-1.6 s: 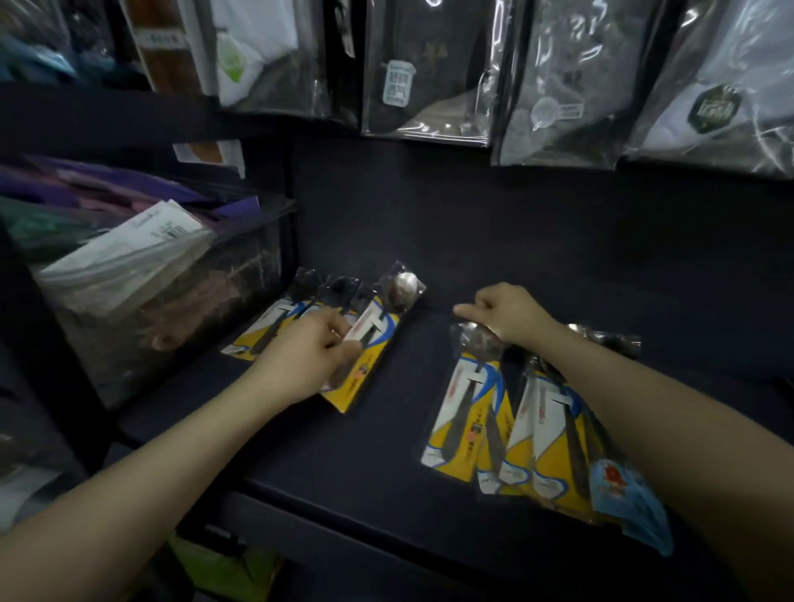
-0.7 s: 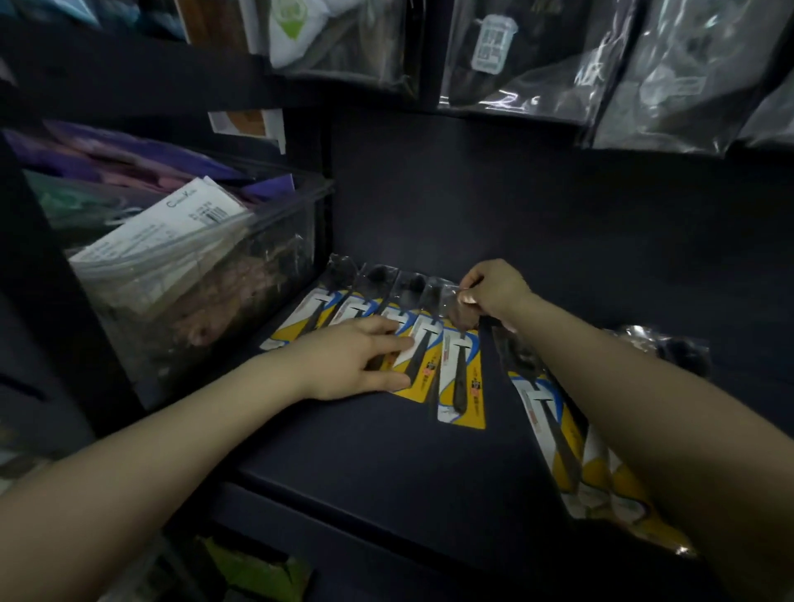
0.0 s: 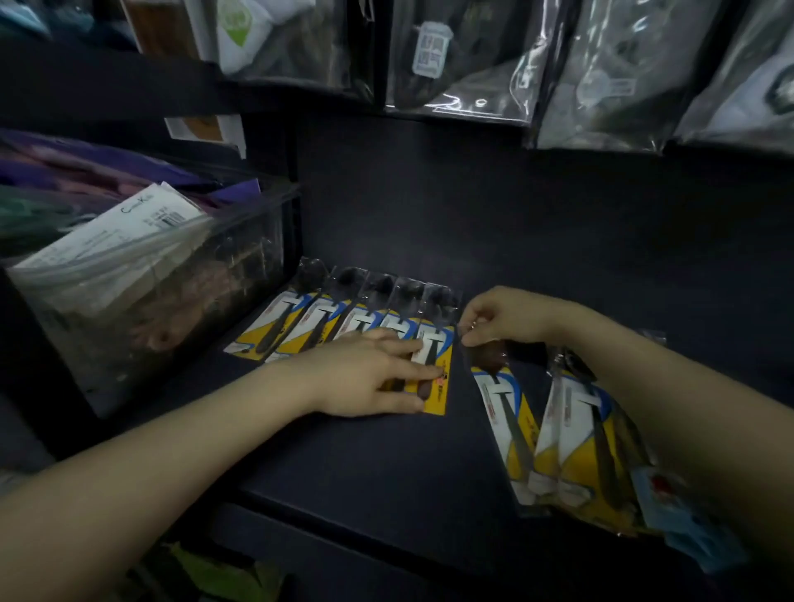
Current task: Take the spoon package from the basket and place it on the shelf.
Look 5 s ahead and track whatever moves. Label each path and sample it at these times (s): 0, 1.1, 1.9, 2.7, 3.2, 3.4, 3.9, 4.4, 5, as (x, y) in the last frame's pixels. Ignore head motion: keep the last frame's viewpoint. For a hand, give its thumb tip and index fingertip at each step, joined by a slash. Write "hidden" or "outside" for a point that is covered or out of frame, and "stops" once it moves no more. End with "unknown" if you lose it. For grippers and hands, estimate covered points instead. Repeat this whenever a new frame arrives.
yellow-carded spoon package: (506, 416) (468, 359) (249, 361) (229, 352) (218, 369) stops
yellow-carded spoon package: (589, 441) (569, 423) (330, 361) (280, 381) (254, 346) (270, 383) stops
yellow-carded spoon package: hidden hidden hidden hidden (539, 420) (524, 416) (521, 351) (358, 371) (306, 389)
yellow-carded spoon package: hidden hidden hidden hidden hidden hidden (543, 470) (470, 413) (355, 389)
left hand: (423, 401)/(448, 367) (463, 377)/(464, 366) (228, 372)/(217, 339) (264, 412)/(278, 348) (317, 381)/(328, 341) (438, 385)/(431, 370) (558, 386)/(530, 367) (348, 359)/(347, 370) (294, 437)/(320, 380)
right hand: (460, 341)/(459, 339) (570, 340)/(574, 330) (343, 265)/(340, 279) (327, 304)/(338, 310) (493, 339)/(486, 320) (509, 361)/(516, 347) (553, 255)/(542, 284) (450, 317)/(454, 315) (396, 310)/(388, 309)

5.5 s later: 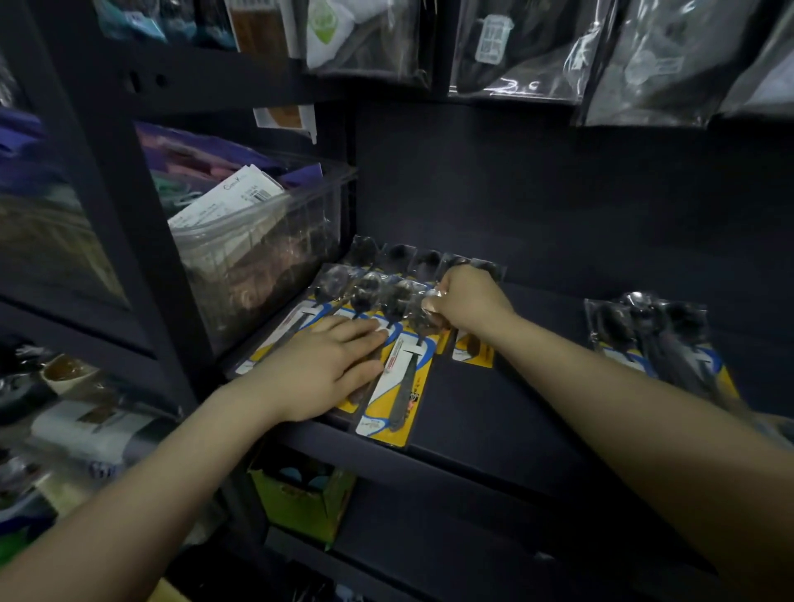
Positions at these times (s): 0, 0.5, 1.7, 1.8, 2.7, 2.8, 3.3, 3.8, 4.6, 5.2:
yellow-carded spoon package: (404, 369) (423, 357) (439, 322) (439, 322) (439, 322) (439, 322) (424, 352) (456, 331) stops
yellow-carded spoon package: hidden (622, 385) (427, 369) (432, 375) (460, 358) (462, 360) (450, 371) stops
yellow-carded spoon package: hidden hidden (590, 382) (560, 395) (537, 402) (546, 403) (498, 394) (509, 394) (481, 400) (497, 391)
yellow-carded spoon package: hidden hidden (608, 392) (607, 388) (608, 404) (609, 407) (609, 407) (609, 407) (583, 334) (547, 327)
left hand: (381, 363)/(388, 326) (509, 380)/(505, 345) (461, 356)/(435, 323) (463, 359)/(438, 313) (534, 415)/(517, 378) (516, 408)/(514, 363) (451, 452)/(469, 367) (525, 381)/(505, 355) (512, 310)/(518, 304) (527, 298)/(533, 302)
right hand: (427, 299)/(440, 310) (611, 299)/(600, 278) (573, 301)/(556, 297) (556, 300)/(551, 299) (538, 310)/(549, 313) (538, 309)/(551, 293) (506, 315)/(496, 316) (560, 303)/(560, 285) (579, 286)/(573, 287) (540, 289)/(542, 290)

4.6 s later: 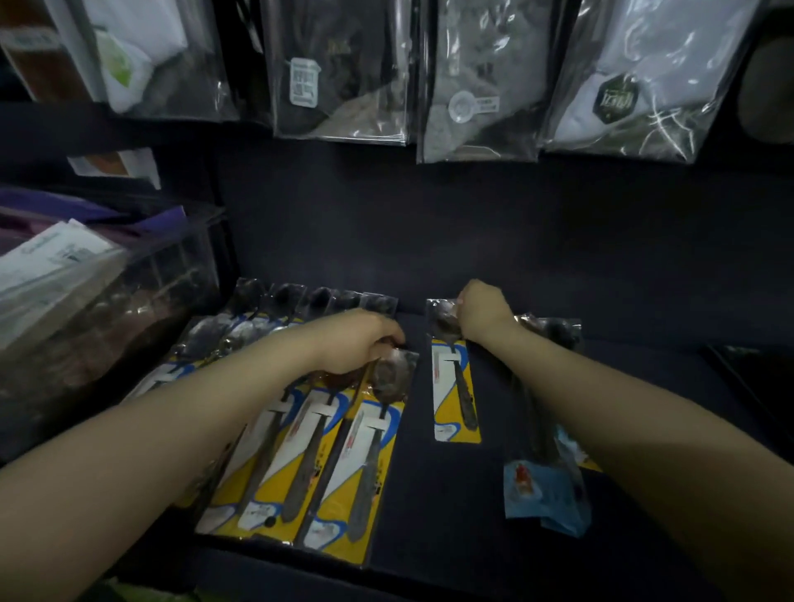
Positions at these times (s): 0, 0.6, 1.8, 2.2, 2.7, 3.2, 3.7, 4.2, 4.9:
yellow-carded spoon package: (365, 453) (371, 446) (361, 448) (384, 430) (384, 430) (384, 430) (384, 430) (384, 430) (374, 427)
yellow-carded spoon package: (452, 372) (426, 370) (398, 321) stops
yellow-carded spoon package: hidden hidden (593, 415) (575, 395) (653, 364) (477, 412) (409, 398) (449, 356) (438, 386)
yellow-carded spoon package: hidden hidden hidden (561, 384) (600, 341) (430, 380) (366, 374) (346, 403) (360, 403)
left hand: (394, 348)/(405, 339) (405, 335)/(413, 338) (440, 404)/(434, 375) (568, 492)/(589, 422) (607, 511)/(606, 429) (442, 391)/(426, 391) (346, 379)/(356, 389) (334, 387)/(351, 391) (345, 393)/(363, 394)
right hand: (467, 311)/(464, 312) (434, 317)/(436, 318) (505, 354)/(528, 328) (547, 352)/(562, 343) (581, 285)/(558, 253) (426, 293)/(443, 308) (427, 333)/(430, 336) (477, 321)/(477, 323) (409, 339)/(418, 340)

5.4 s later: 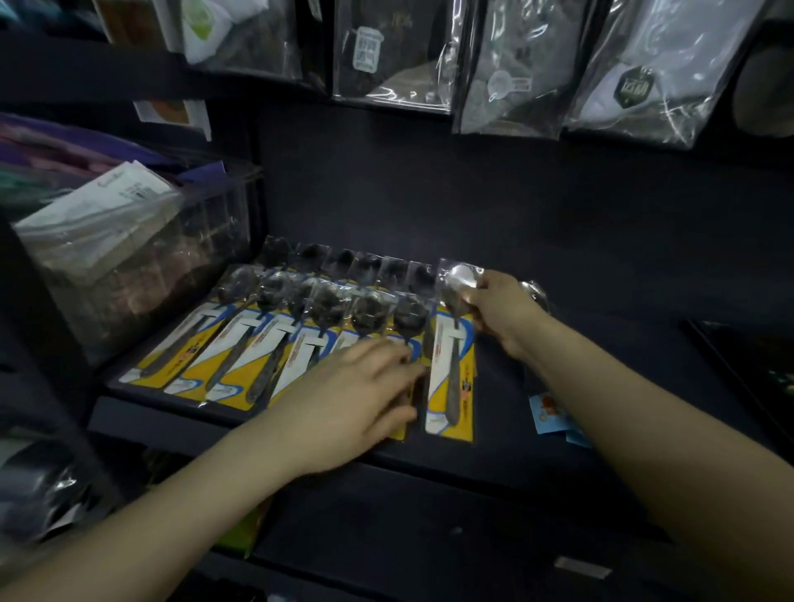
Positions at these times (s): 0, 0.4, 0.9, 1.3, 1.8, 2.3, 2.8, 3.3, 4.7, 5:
yellow-carded spoon package: (350, 341) (350, 341) (350, 341) (278, 361) (310, 362) (344, 362) (346, 356) stops
yellow-carded spoon package: (401, 354) (384, 363) (382, 365) (361, 356) (360, 365) (378, 368) (434, 354) stops
yellow-carded spoon package: (452, 351) (447, 360) (422, 355) (395, 356) (397, 350) (419, 360) (469, 367) stops
clear spoon packet with blue label: hidden hidden (533, 359) (533, 359) (533, 359) (533, 359) (547, 352) (615, 342) (497, 342) (510, 344)
clear spoon packet with blue label: hidden hidden hidden hidden hidden hidden (565, 372) (588, 343) (439, 352) (458, 359)
clear spoon packet with blue label: hidden hidden hidden hidden hidden hidden (572, 368) (582, 338) (438, 332) (458, 340)
clear spoon packet with blue label: hidden hidden hidden hidden hidden hidden (579, 366) (577, 342) (418, 348) (438, 355)
left hand: (425, 405)/(428, 358) (385, 442)/(412, 367) (292, 434)/(336, 363) (281, 431)/(331, 368) (290, 423)/(329, 376) (328, 435)/(350, 377) (532, 372)/(516, 337) (609, 351)/(609, 358) (429, 337)/(451, 357) (449, 347)/(471, 357)
right hand: (456, 289)/(455, 292) (454, 316)/(453, 318) (348, 401)/(379, 337) (313, 428)/(334, 348) (375, 419)/(378, 348) (383, 414)/(391, 349) (529, 352)/(546, 342) (563, 321)/(574, 325) (495, 295)/(497, 292) (499, 253)/(485, 272)

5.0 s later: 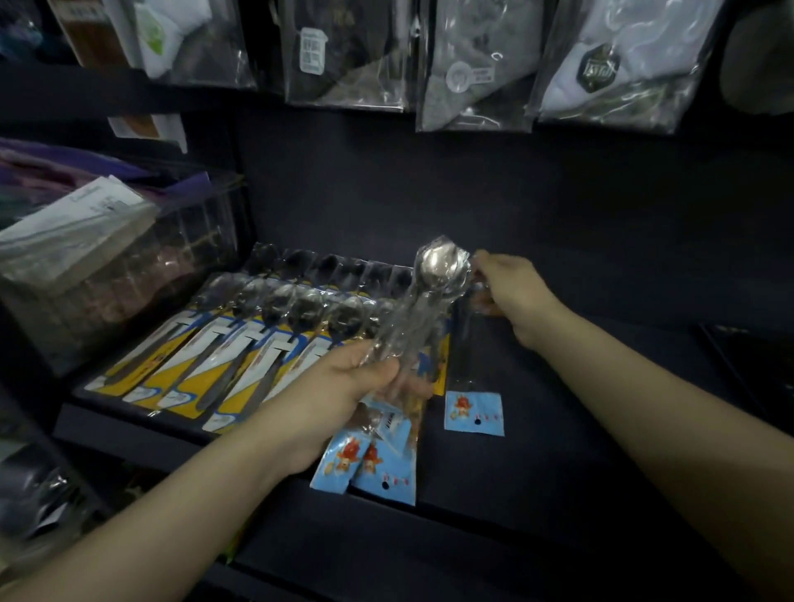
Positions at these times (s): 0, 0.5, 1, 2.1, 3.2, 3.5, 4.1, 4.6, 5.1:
clear spoon packet with blue label: (474, 354) (480, 383) (480, 383) (479, 360) (473, 371) (472, 368) (485, 359) (465, 366) (465, 366)
clear spoon packet with blue label: (409, 370) (427, 388) (459, 402) (456, 424) (445, 402) (451, 403) (444, 418) (438, 415) (453, 421)
clear spoon packet with blue label: (409, 350) (439, 367) (424, 353) (516, 365) (518, 380) (511, 378) (526, 386) (511, 372) (498, 310)
clear spoon packet with blue label: (387, 366) (406, 381) (395, 372) (593, 355) (514, 405) (515, 405) (495, 426) (495, 455) (511, 459)
left hand: (399, 358)/(424, 368) (419, 374)/(431, 393) (411, 362)/(429, 378) (495, 425)/(507, 372) (472, 448)/(479, 378) (488, 459)/(486, 373) (523, 469)/(546, 393) (506, 452)/(529, 395) (472, 483)/(475, 374)
right hand: (477, 255)/(463, 276) (456, 302)/(457, 308) (481, 268)/(484, 306) (577, 262)/(584, 263) (494, 434)/(488, 367) (490, 432)/(474, 368) (506, 314)/(513, 317) (486, 304)/(483, 303) (467, 391)/(474, 331)

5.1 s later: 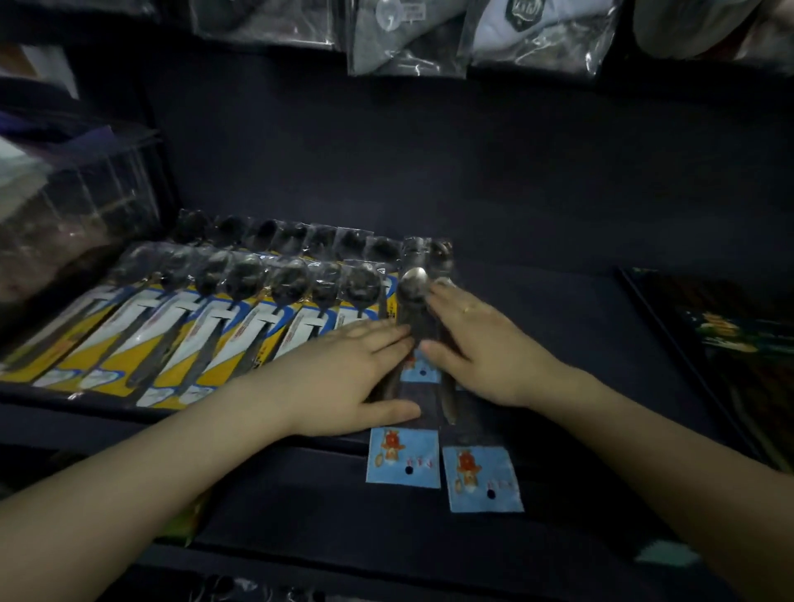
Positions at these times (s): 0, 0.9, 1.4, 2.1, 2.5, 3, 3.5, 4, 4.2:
yellow-carded spoon package: (352, 319) (352, 319) (352, 319) (352, 319) (352, 319) (348, 317) (347, 335) stops
clear spoon packet with blue label: (418, 325) (418, 325) (412, 317) (413, 309) stops
clear spoon packet with blue label: (407, 376) (406, 388) (393, 406) (393, 406) (393, 406) (393, 406) (387, 395) (394, 392) (394, 392)
clear spoon packet with blue label: (443, 261) (448, 322) (454, 324) (461, 331) (460, 329) (454, 323) (459, 319) stops
clear spoon packet with blue label: (463, 403) (440, 390) (437, 406) (437, 406) (437, 406) (437, 406) (428, 393) (435, 382) (432, 380)
left hand: (426, 421)/(424, 325) (390, 455)/(421, 350) (407, 269)/(420, 253) (382, 226)/(383, 229) (358, 218)/(362, 222) (368, 387)/(389, 309) (403, 419)/(408, 331) (307, 430)/(315, 374) (299, 451)/(322, 370)
right hand: (418, 341)/(421, 285) (430, 394)/(432, 345) (453, 254)/(443, 254) (454, 239)/(462, 241) (376, 262)/(372, 259) (423, 282)/(421, 259) (383, 369)/(389, 291) (391, 422)/(403, 346) (417, 409)/(403, 347)

